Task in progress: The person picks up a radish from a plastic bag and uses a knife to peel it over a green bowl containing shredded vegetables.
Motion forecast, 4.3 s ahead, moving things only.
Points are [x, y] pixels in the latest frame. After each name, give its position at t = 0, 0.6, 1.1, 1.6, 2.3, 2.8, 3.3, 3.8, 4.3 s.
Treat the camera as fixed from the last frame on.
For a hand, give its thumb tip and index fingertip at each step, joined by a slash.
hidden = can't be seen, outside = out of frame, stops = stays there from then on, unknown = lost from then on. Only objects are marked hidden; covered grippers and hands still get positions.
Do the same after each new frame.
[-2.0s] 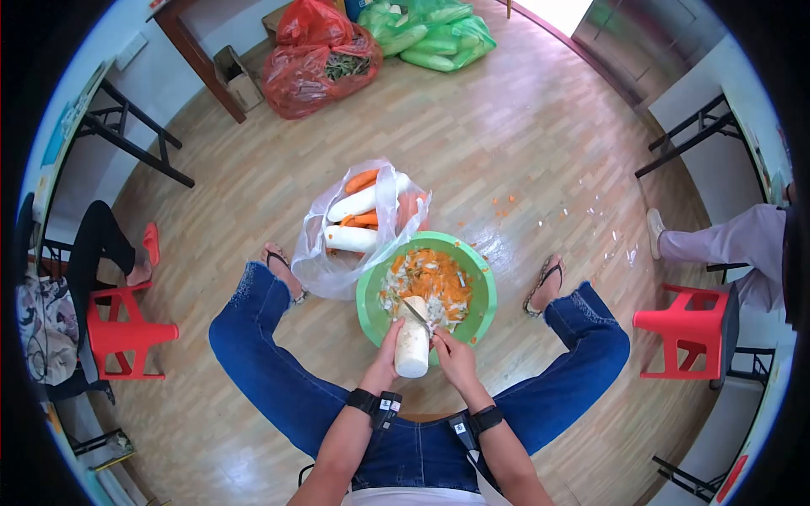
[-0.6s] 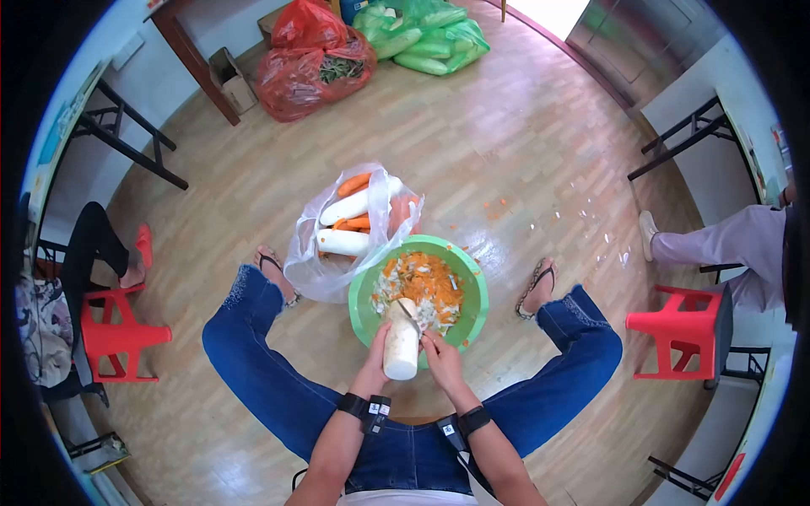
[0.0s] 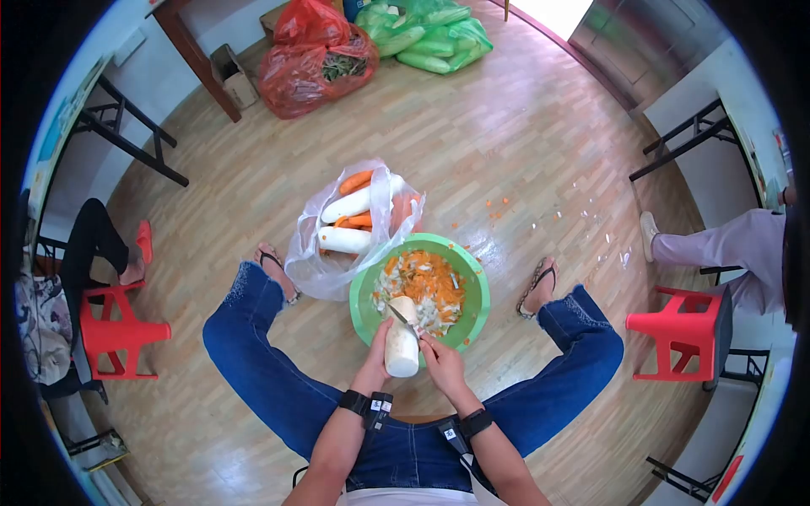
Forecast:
small knife: [408, 324] [439, 314] [411, 335] [412, 333] [414, 324] [419, 321] [406, 348] [403, 335] [402, 332]
right hand: [424, 344]/[422, 333] [447, 334]/[437, 335] [429, 359]/[430, 353] [429, 357]/[429, 349] [431, 349]/[430, 342] [432, 338]/[432, 332] [427, 368]/[425, 361] [423, 357]/[425, 352] [420, 350]/[420, 350]

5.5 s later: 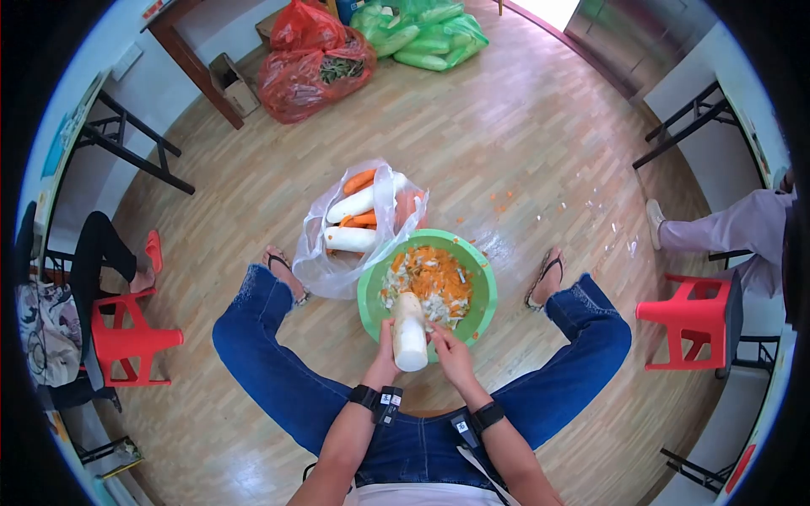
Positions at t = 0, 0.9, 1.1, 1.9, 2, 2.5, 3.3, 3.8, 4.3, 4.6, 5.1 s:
small knife: [421, 323] [415, 328] [412, 327] [420, 315] [438, 311] [413, 339] [404, 331] [403, 330] [427, 325] [413, 341] [414, 330]
left hand: [392, 317]/[417, 319] [394, 318]/[419, 323] [393, 318]/[417, 324] [397, 318]/[422, 322] [399, 317]/[426, 320] [383, 309]/[412, 312] [377, 313]/[404, 311] [375, 313]/[400, 310] [387, 310]/[412, 311] stops
right hand: [432, 339]/[430, 327] [435, 346]/[431, 334] [430, 349]/[426, 336] [434, 333]/[432, 320] [442, 328]/[444, 312] [436, 364]/[434, 346] [426, 355]/[422, 340] [427, 351]/[422, 336] [440, 342]/[436, 328] [430, 359]/[424, 343] [433, 352]/[430, 339]

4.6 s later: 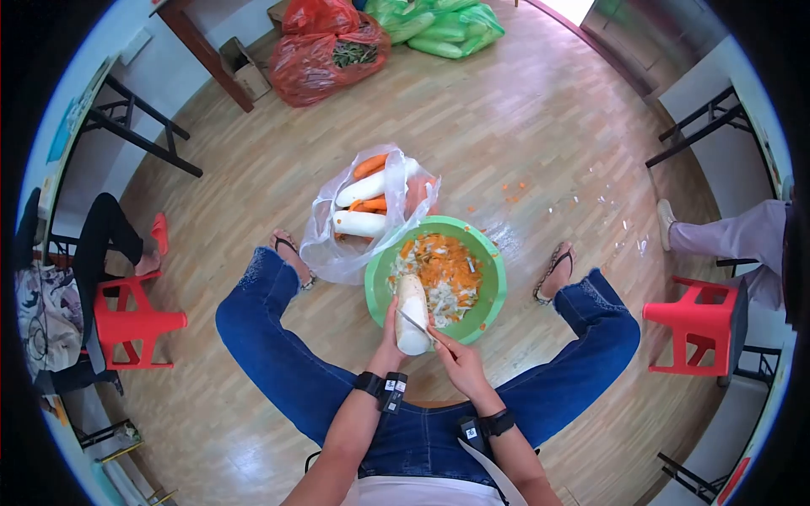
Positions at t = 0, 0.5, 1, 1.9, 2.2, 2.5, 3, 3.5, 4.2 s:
small knife: [420, 329] [422, 318] [419, 325] [422, 319] [421, 317] [419, 312] [451, 302] [420, 313] [453, 298]
right hand: [437, 349]/[432, 332] [441, 341]/[438, 327] [438, 345]/[434, 333] [440, 341]/[437, 331] [439, 339]/[436, 326] [439, 334]/[436, 321] [458, 323]/[459, 310] [441, 334]/[437, 321] [457, 319]/[458, 308]

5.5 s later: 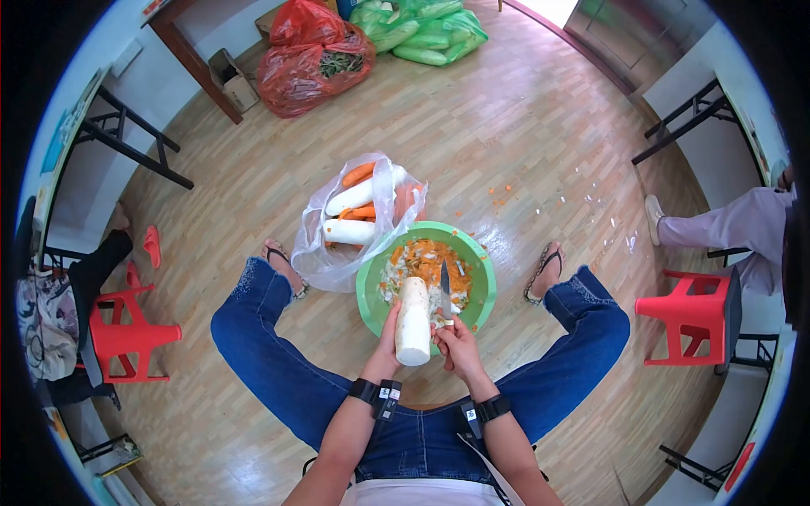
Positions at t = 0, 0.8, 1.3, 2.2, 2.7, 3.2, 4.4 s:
white radish: [413, 323] [414, 325] [426, 318] hidden hidden [422, 338] [404, 310]
small knife: [445, 296] [442, 303] [438, 305] [438, 288] [435, 285] [443, 318] [421, 300]
left hand: [396, 301]/[426, 308] [402, 302]/[420, 310] [430, 329]/[416, 315] [421, 347]/[412, 318] [430, 339]/[422, 320] [437, 301]/[433, 296] [390, 304]/[416, 305]

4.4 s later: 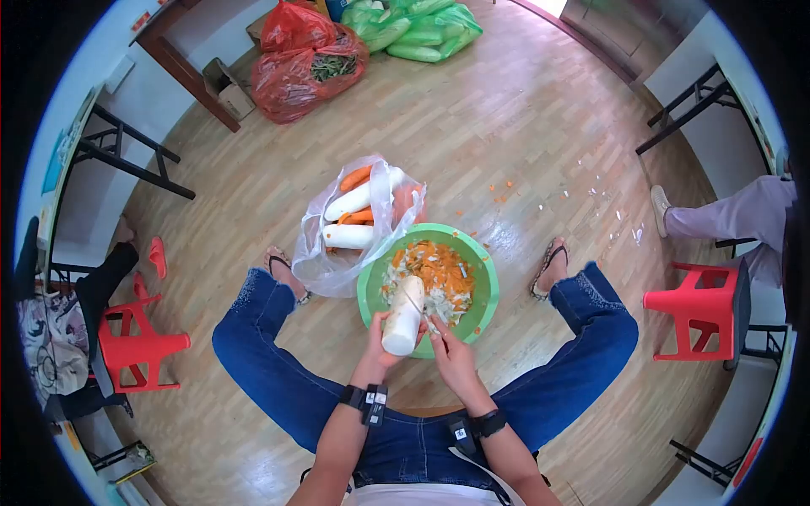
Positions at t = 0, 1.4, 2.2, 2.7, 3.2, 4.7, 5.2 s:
white radish: [404, 316] [408, 339] [410, 340] [407, 335] [408, 334] [412, 338] [412, 338]
small knife: [418, 307] [415, 313] [425, 308] [413, 317] [410, 322] stops
left hand: [388, 311]/[415, 311] [393, 328]/[418, 332] [393, 328]/[421, 330] [391, 325]/[417, 326] [393, 324]/[416, 325] [400, 327]/[417, 329] [401, 327]/[420, 330]
right hand: [436, 337]/[435, 319] [431, 333]/[428, 320] [438, 328]/[437, 320] [430, 337]/[432, 330] stops

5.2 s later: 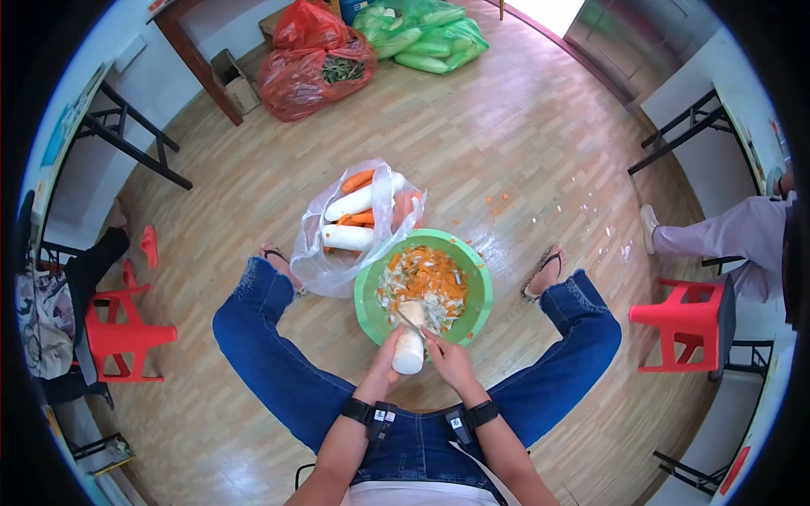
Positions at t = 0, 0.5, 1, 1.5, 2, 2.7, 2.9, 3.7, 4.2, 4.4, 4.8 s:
small knife: [413, 325] [412, 313] [417, 317] [415, 319] [425, 318] [437, 309] [424, 316] [423, 318] [432, 309] [426, 317] [432, 309]
right hand: [430, 342]/[425, 330] [427, 332]/[425, 323] [431, 338]/[430, 333] [432, 339]/[433, 335] [436, 333]/[436, 332] [444, 325]/[442, 322] [436, 333]/[435, 329] [436, 335]/[437, 337] [441, 323]/[440, 324] [438, 331]/[438, 331] [442, 325]/[442, 326]

